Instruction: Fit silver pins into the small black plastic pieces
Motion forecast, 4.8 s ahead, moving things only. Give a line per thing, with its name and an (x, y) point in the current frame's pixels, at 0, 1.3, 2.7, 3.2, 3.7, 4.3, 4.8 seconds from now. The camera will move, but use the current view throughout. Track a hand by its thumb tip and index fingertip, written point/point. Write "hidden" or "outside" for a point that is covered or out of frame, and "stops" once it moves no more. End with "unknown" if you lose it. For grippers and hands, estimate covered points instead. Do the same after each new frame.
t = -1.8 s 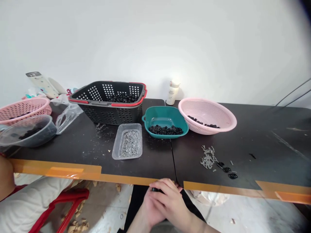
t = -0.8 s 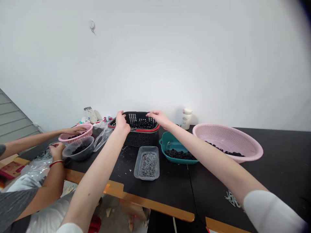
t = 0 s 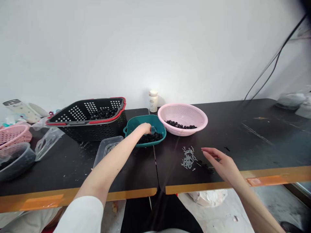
small round black plastic piece: hidden hidden (146, 161) (147, 163) (149, 168) (154, 171) (158, 174)
silver pin: hidden hidden (148, 162) (149, 164) (150, 167) (155, 171) (158, 174)
left hand: (153, 133)/(152, 131) (158, 125)/(154, 138) (143, 159)/(147, 157) (145, 162)/(147, 161) (148, 168)/(150, 164) (155, 183)/(159, 190) (158, 174)/(157, 170)
right hand: (204, 152)/(201, 150) (191, 142)/(188, 141) (152, 161)/(149, 162) (154, 165)/(152, 165) (154, 167)/(152, 168) (159, 185)/(156, 188) (200, 162)/(200, 157)

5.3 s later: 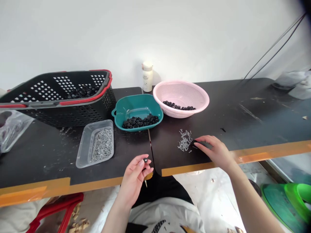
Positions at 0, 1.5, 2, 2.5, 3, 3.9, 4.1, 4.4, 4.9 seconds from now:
small round black plastic piece: (145, 161) (140, 172) (139, 173) (138, 174) (138, 177) (139, 186) hidden hidden hidden
oval black plastic piece: (193, 142) (146, 170) (145, 171) (142, 173) (143, 172) (140, 179) (141, 182) (141, 183) (142, 187)
left hand: (145, 160)/(146, 156) (143, 176)/(139, 172) (143, 176)/(138, 173) (144, 178)/(136, 175) (143, 179)/(138, 176) (145, 182)/(140, 176) (146, 184)/(138, 181) (144, 183)/(141, 178) (141, 187)/(138, 181)
right hand: (195, 143)/(195, 142) (145, 178)/(149, 164) (144, 178)/(148, 171) (142, 176)/(143, 171) (143, 176)/(145, 171) (141, 189)/(143, 179) (140, 188)/(143, 178) (140, 183)/(137, 179) (140, 188)/(137, 182)

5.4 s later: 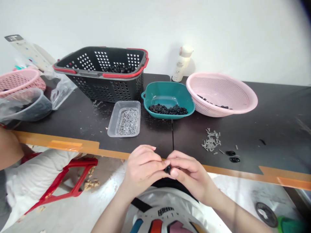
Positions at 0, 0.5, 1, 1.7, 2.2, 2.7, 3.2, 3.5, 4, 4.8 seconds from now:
oval black plastic piece: (168, 169) (169, 167) (170, 171) (170, 164) (177, 177) (172, 169) hidden hidden hidden hidden
left hand: (172, 171)/(169, 166) (172, 166)/(170, 163) (176, 174)/(172, 169) (176, 166)/(172, 164) (189, 181)/(179, 176) (182, 175)/(176, 169) (184, 173)/(180, 165) (175, 156)/(174, 154) (182, 103)/(179, 100) (188, 121)/(188, 129)
right hand: (168, 170)/(164, 177) (170, 167)/(169, 176) (170, 172)/(169, 180) (172, 164)/(173, 172) (181, 180)/(185, 201) (173, 166)/(178, 188) (175, 163)/(174, 178) (172, 148)/(172, 157) (157, 144)/(155, 145) (158, 146)/(162, 147)

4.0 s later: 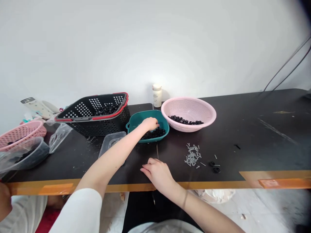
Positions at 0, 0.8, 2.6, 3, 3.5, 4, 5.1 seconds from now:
oval black plastic piece: (212, 164) (212, 164) (212, 164) (212, 164) (212, 164) (212, 164) (163, 189)
small round black plastic piece: hidden hidden hidden (143, 174) (141, 181) (154, 194) hidden
silver pin: hidden hidden hidden (148, 174) (142, 182) hidden (157, 193)
left hand: (160, 126)/(158, 124) (148, 147)/(154, 151) (141, 166)/(147, 171) (139, 171)/(144, 171) (141, 181)/(142, 178) (154, 193)/(153, 189) (154, 193)/(155, 189)
right hand: (143, 169)/(143, 171) (141, 171)/(145, 172) (198, 143)/(203, 146) (151, 173)/(151, 178) (145, 182)/(148, 184) (157, 194)/(154, 190) (163, 194)/(157, 186)

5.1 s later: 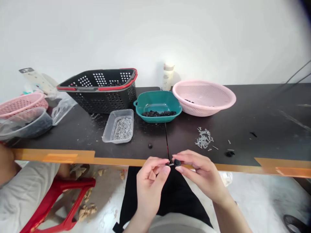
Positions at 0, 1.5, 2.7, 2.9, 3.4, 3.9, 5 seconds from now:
oval black plastic piece: (177, 162) (171, 169) (163, 169) (164, 171) (164, 172) (167, 171) (165, 175)
left hand: (168, 165)/(169, 161) (168, 170)/(166, 168) (166, 169)/(163, 164) (169, 174)/(164, 167) (167, 174)/(166, 167) (167, 173)/(169, 164) (170, 176)/(170, 169)
right hand: (176, 167)/(171, 158) (170, 173)/(169, 164) (167, 169)/(167, 165) (167, 174)/(165, 170) (168, 170)/(166, 165) (171, 170)/(170, 166) (166, 173)/(160, 177)

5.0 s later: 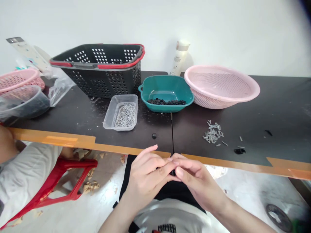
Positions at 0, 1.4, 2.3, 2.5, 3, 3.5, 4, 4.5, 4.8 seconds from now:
oval black plastic piece: (173, 172) (173, 159) hidden hidden hidden hidden hidden hidden hidden
oval black plastic piece: (240, 151) (240, 151) (240, 147) (237, 146) (190, 151) (165, 151) (161, 145) hidden hidden
small round black plastic piece: hidden hidden hidden hidden hidden hidden hidden (162, 115) (166, 127)
left hand: (179, 173)/(180, 165) (178, 161)/(179, 154) (157, 143)/(156, 138) (160, 144)/(161, 137) (182, 163)/(185, 149) (165, 152)/(166, 150) (160, 146)/(162, 142) (156, 146)/(155, 135) (169, 149)/(176, 145)
right hand: (174, 169)/(167, 173) (175, 154)/(172, 168) (241, 148)/(239, 148) (238, 146)/(236, 147) (192, 152)/(189, 152) (169, 94)/(168, 95) (157, 99)/(158, 99) (160, 116)/(159, 112) (173, 151)/(176, 146)

